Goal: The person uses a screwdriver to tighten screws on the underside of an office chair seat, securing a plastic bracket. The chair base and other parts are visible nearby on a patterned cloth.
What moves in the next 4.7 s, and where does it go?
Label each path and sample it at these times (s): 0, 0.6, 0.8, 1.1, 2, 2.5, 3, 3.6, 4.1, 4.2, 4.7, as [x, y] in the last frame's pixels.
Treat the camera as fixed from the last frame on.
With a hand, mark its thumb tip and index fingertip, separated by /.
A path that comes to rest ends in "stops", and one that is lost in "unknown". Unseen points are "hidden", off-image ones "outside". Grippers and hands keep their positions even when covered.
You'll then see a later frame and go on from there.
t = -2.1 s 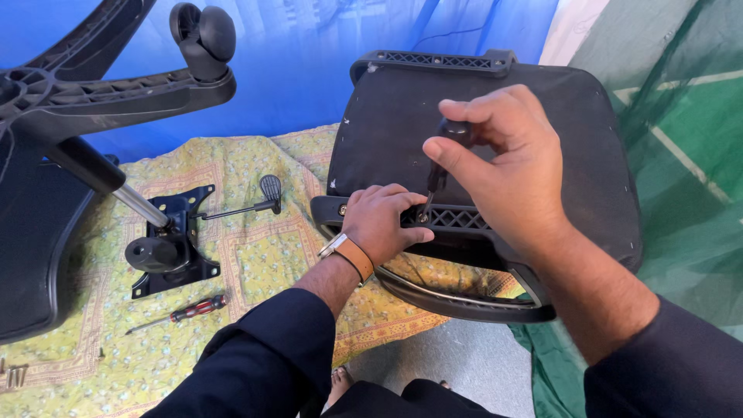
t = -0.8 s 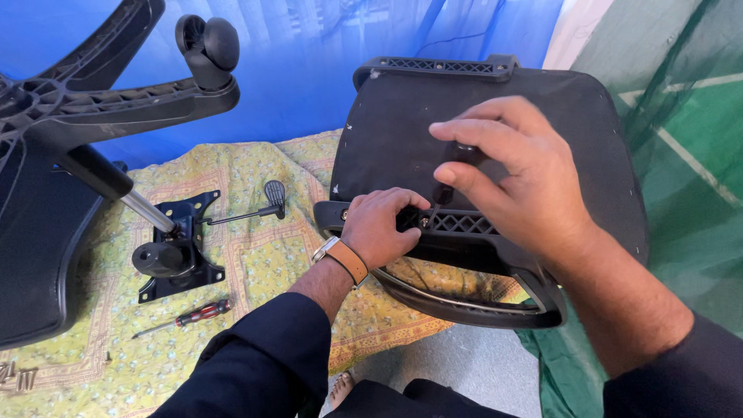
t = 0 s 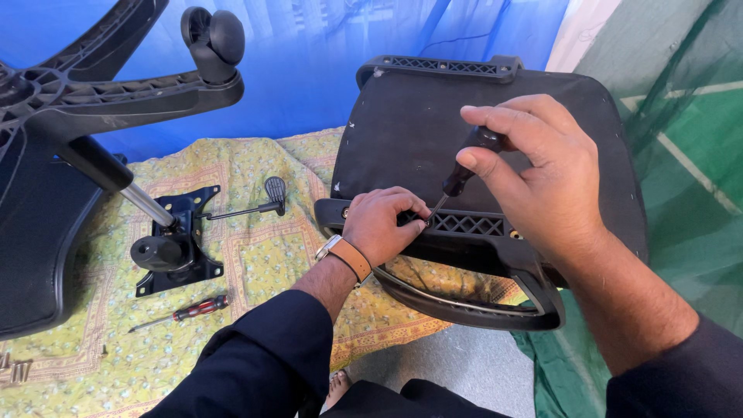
black-handled screwdriver: [462, 172] [448, 168] [444, 167] [453, 172] [439, 178] [452, 180] [449, 167] [451, 167] [444, 164] [442, 164] [445, 170]
left hand: [421, 225]/[423, 221] [424, 223]/[420, 220] [423, 224]/[421, 219] [425, 225]/[421, 221] [424, 228]/[423, 222] [413, 217]/[421, 220] [406, 219]/[417, 219] [424, 234]/[421, 201] [421, 226]/[419, 222] [421, 225]/[420, 222] [416, 228]/[422, 215]
right hand: [459, 154]/[471, 110] [458, 151]/[443, 111] [459, 152]/[440, 113] [454, 142]/[459, 113] [432, 159]/[432, 115] [451, 154]/[455, 116] [454, 156]/[453, 109] [463, 149]/[453, 106] [455, 148]/[447, 106] [455, 151]/[437, 113] [471, 155]/[440, 130]

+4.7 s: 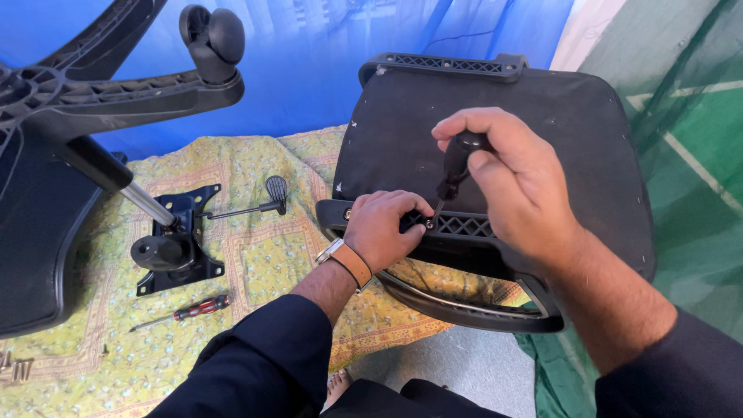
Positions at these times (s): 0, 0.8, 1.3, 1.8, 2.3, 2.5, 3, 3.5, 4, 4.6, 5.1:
black-handled screwdriver: [454, 172] [450, 165] [437, 173] [443, 175] [454, 165] [459, 170] [442, 175] [457, 168] [456, 169] [455, 169] [446, 172]
right hand: [481, 156]/[449, 131] [467, 144]/[461, 102] [437, 159]/[422, 114] [452, 159]/[430, 124] [470, 145]/[454, 111] [459, 149]/[467, 111] [455, 165]/[432, 132] [457, 150]/[469, 100] [447, 147]/[469, 96] [438, 149]/[464, 101] [426, 156]/[445, 105]

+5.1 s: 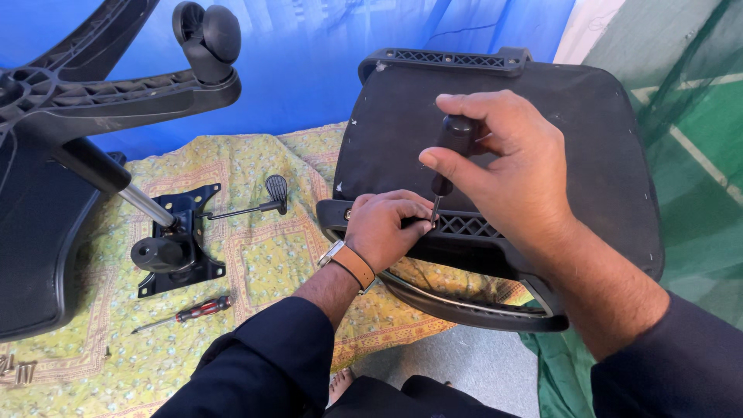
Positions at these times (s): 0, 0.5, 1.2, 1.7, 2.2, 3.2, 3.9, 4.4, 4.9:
black-handled screwdriver: [447, 170] [444, 170] [447, 170] [443, 160] [452, 163] [443, 175] [464, 170] [446, 178] [446, 174]
right hand: [427, 154]/[446, 101] [423, 153]/[441, 101] [436, 138]/[447, 99] [410, 154]/[429, 105] [429, 156]/[457, 124] [448, 147]/[463, 131] [433, 166]/[468, 140] [458, 88]/[444, 132] [461, 80]/[442, 127]

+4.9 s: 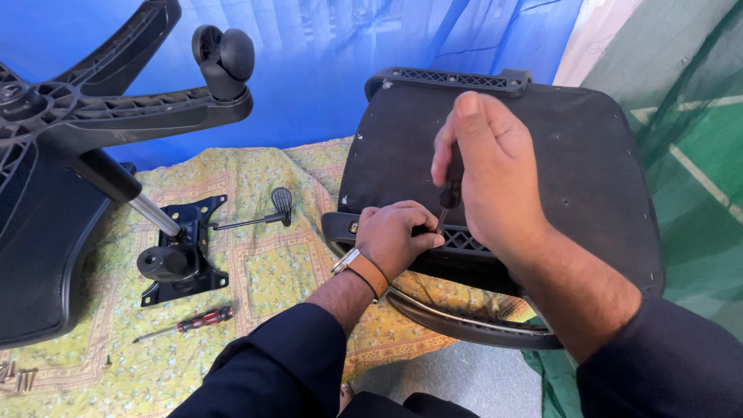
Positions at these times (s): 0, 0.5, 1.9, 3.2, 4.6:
black-handled screwdriver: [453, 186] [444, 186] [441, 207] [435, 188] hidden
right hand: [469, 98]/[450, 141] [453, 109]/[438, 135] [441, 116]/[428, 159] [427, 111]/[418, 149] [415, 143]/[411, 145]

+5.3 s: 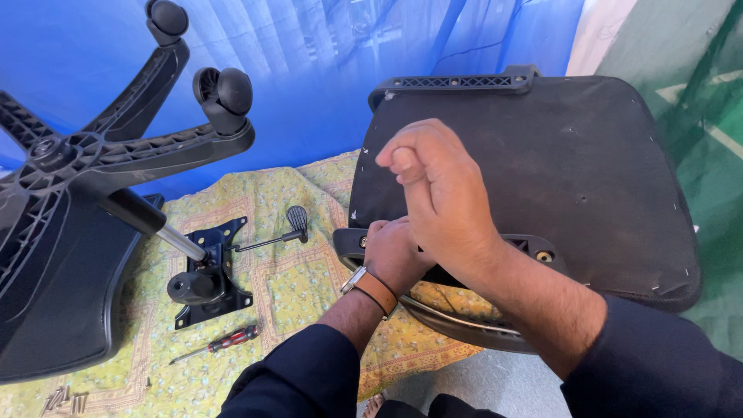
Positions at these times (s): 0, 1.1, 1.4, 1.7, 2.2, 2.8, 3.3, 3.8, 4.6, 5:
black-handled screwdriver: hidden [432, 202] [443, 203] [455, 220] [455, 196] [445, 200] [427, 214] [443, 188] [415, 225] [422, 226]
right hand: [398, 147]/[391, 161] [421, 146]/[418, 179] [420, 123]/[420, 162] [431, 122]/[422, 163] [439, 120]/[439, 169] [427, 120]/[418, 143] [397, 121]/[383, 139] [422, 121]/[411, 121] [383, 187]/[372, 199] [396, 143]/[393, 171]

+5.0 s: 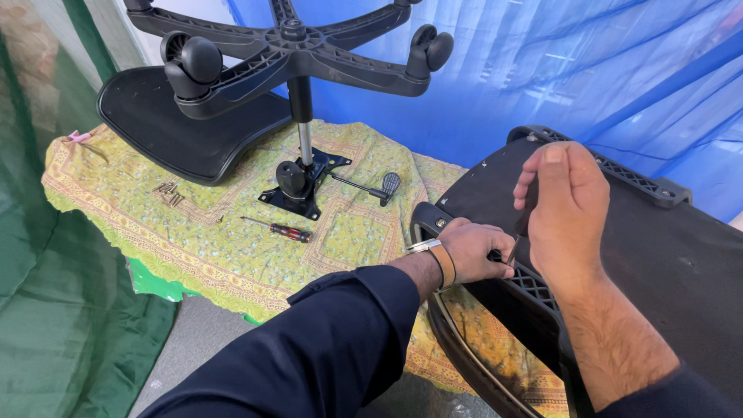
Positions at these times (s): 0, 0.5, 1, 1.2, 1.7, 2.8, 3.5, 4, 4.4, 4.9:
black-handled screwdriver: [524, 224] [539, 216] [537, 240] [546, 224] hidden hidden [563, 211] [573, 198] [565, 185] [566, 204]
left hand: [511, 278]/[498, 268] [509, 275]/[497, 265] [515, 280]/[506, 271] [515, 278]/[504, 269] [519, 275]/[515, 266] [520, 279]/[511, 269] [518, 276]/[514, 265] [516, 277]/[518, 267] [516, 276]/[521, 267] [517, 279]/[508, 271]
right hand: [552, 149]/[532, 169] [555, 151]/[543, 152] [559, 149]/[536, 177] [562, 129]/[550, 175] [554, 154]/[536, 176] [587, 143]/[557, 163] [552, 162]/[547, 187] [557, 159]/[568, 188] [537, 152]/[564, 161] [553, 180]/[602, 188]

